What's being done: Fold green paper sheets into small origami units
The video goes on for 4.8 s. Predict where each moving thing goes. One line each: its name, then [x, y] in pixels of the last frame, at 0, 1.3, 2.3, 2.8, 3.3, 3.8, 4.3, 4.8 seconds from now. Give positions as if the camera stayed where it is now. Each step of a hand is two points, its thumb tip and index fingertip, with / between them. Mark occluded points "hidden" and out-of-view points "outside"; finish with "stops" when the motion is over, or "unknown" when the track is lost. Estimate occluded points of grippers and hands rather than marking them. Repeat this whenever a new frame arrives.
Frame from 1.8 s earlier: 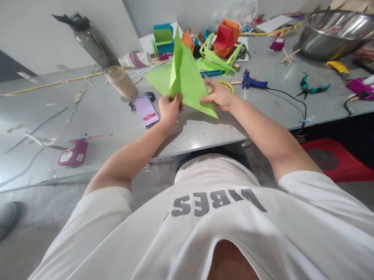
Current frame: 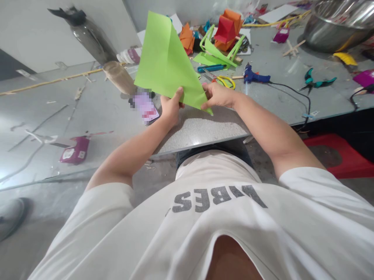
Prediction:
folded green paper sheet: [167, 65] [163, 66] [158, 69] [155, 69] [155, 73] [156, 77] [155, 74] [155, 67]
left hand: [184, 82]/[175, 89] [187, 85]/[178, 91] [184, 83]/[175, 89] [179, 83]/[168, 85] [176, 81]/[168, 85] [176, 80]/[169, 86] [177, 83]/[168, 86] [182, 83]/[176, 90]
right hand: [198, 113]/[194, 95] [196, 113]/[192, 104] [199, 112]/[199, 102] [197, 109]/[203, 102] [198, 106]/[209, 104] [198, 102]/[205, 104] [197, 108]/[206, 107] [197, 110]/[202, 107]

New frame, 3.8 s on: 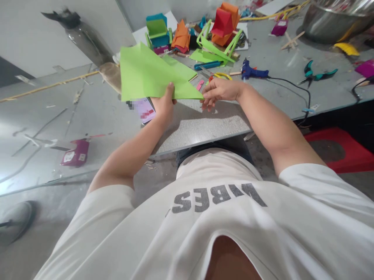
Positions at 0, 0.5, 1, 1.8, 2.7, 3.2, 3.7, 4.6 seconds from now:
folded green paper sheet: [152, 76] [151, 74] [150, 67] [185, 75] [202, 95] [201, 97] [196, 88] [194, 88]
left hand: [173, 79]/[166, 86] [174, 82]/[165, 86] [178, 82]/[173, 89] [188, 90]/[187, 87] [193, 97]/[191, 97] [193, 97]/[194, 96] [185, 90]/[186, 92] [182, 88]/[183, 94]
right hand: [195, 101]/[202, 103] [195, 107]/[203, 105] [194, 108]/[199, 105] [189, 87]/[195, 84] [205, 64]/[212, 69] [195, 82]/[203, 75] [198, 81]/[203, 75] [202, 58]/[212, 70]

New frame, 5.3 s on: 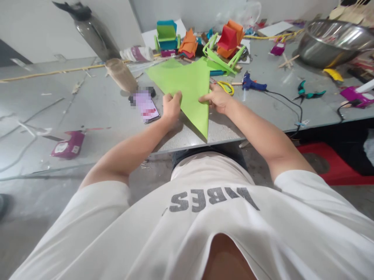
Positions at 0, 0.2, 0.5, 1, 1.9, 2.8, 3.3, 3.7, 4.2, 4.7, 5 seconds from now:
folded green paper sheet: [190, 92] [191, 99] [203, 120] [203, 123] [197, 117] stops
left hand: [181, 81]/[177, 92] [187, 98]/[175, 74] [199, 128]/[201, 127] [201, 132]/[204, 128] [201, 126]/[206, 119] [204, 131]/[205, 119] [203, 131]/[205, 119] [203, 131]/[205, 119] [207, 130]/[209, 120] stops
right hand: [196, 101]/[198, 89] [198, 111]/[197, 94] [200, 125]/[192, 105] [202, 121]/[199, 104] [222, 123]/[221, 116] [231, 123]/[234, 117] [235, 124]/[241, 123] [236, 123]/[241, 124] [235, 124]/[234, 123] [242, 121]/[231, 123] [235, 122]/[233, 124]

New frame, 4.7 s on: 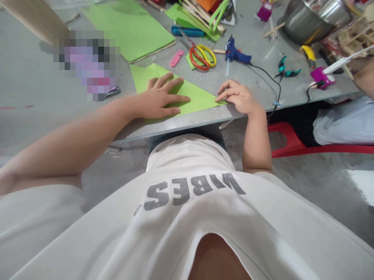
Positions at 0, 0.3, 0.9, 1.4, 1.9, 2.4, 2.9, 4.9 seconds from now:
folded green paper sheet: [172, 93] [172, 93] [172, 93] [174, 95] [176, 97] [175, 99] [174, 98] [188, 90]
left hand: [185, 110]/[187, 101] [184, 110]/[188, 101] [182, 111]/[189, 98] [182, 115]/[182, 86] [176, 102]/[167, 73] stops
right hand: [224, 101]/[213, 102] [217, 102]/[214, 103] [221, 105]/[216, 106] [220, 106]/[217, 106] [216, 101]/[211, 105] [179, 93]/[167, 80] [207, 102]/[190, 94] [245, 73]/[232, 88]

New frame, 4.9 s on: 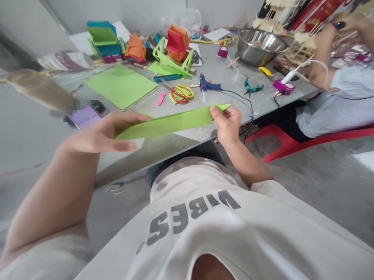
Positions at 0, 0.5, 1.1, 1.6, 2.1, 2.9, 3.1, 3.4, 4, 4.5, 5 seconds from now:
folded green paper sheet: [172, 124] [176, 126] [180, 132] [176, 130] [174, 130] [198, 111] [198, 116] [177, 117] [172, 125] [176, 123] [173, 133]
right hand: [211, 106]/[209, 113] [186, 167]/[185, 169] [192, 136]/[190, 119] [193, 138]/[187, 125] [189, 147]/[183, 129] [186, 138]/[185, 126] [181, 132]/[184, 128] [180, 136]/[174, 129] [177, 149]/[171, 131] [174, 161]/[173, 137] [158, 148]/[152, 135]

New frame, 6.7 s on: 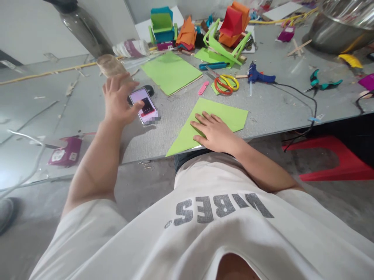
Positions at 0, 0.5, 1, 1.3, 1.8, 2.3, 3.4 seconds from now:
folded green paper sheet: [208, 124] [208, 117] [208, 118] [207, 116] [207, 116] [207, 116] [204, 114]
left hand: [143, 103]/[139, 84] [195, 143]/[195, 145] [193, 168]/[205, 148] [193, 169]/[205, 146] [190, 175]/[203, 149] [192, 170]/[203, 148] [191, 147]/[194, 147]
right hand: [193, 136]/[188, 122] [190, 135]/[181, 121] [198, 137]/[187, 123] [198, 136]/[187, 124] [199, 138]/[187, 126] [200, 139]/[185, 125] [194, 127]/[189, 125]

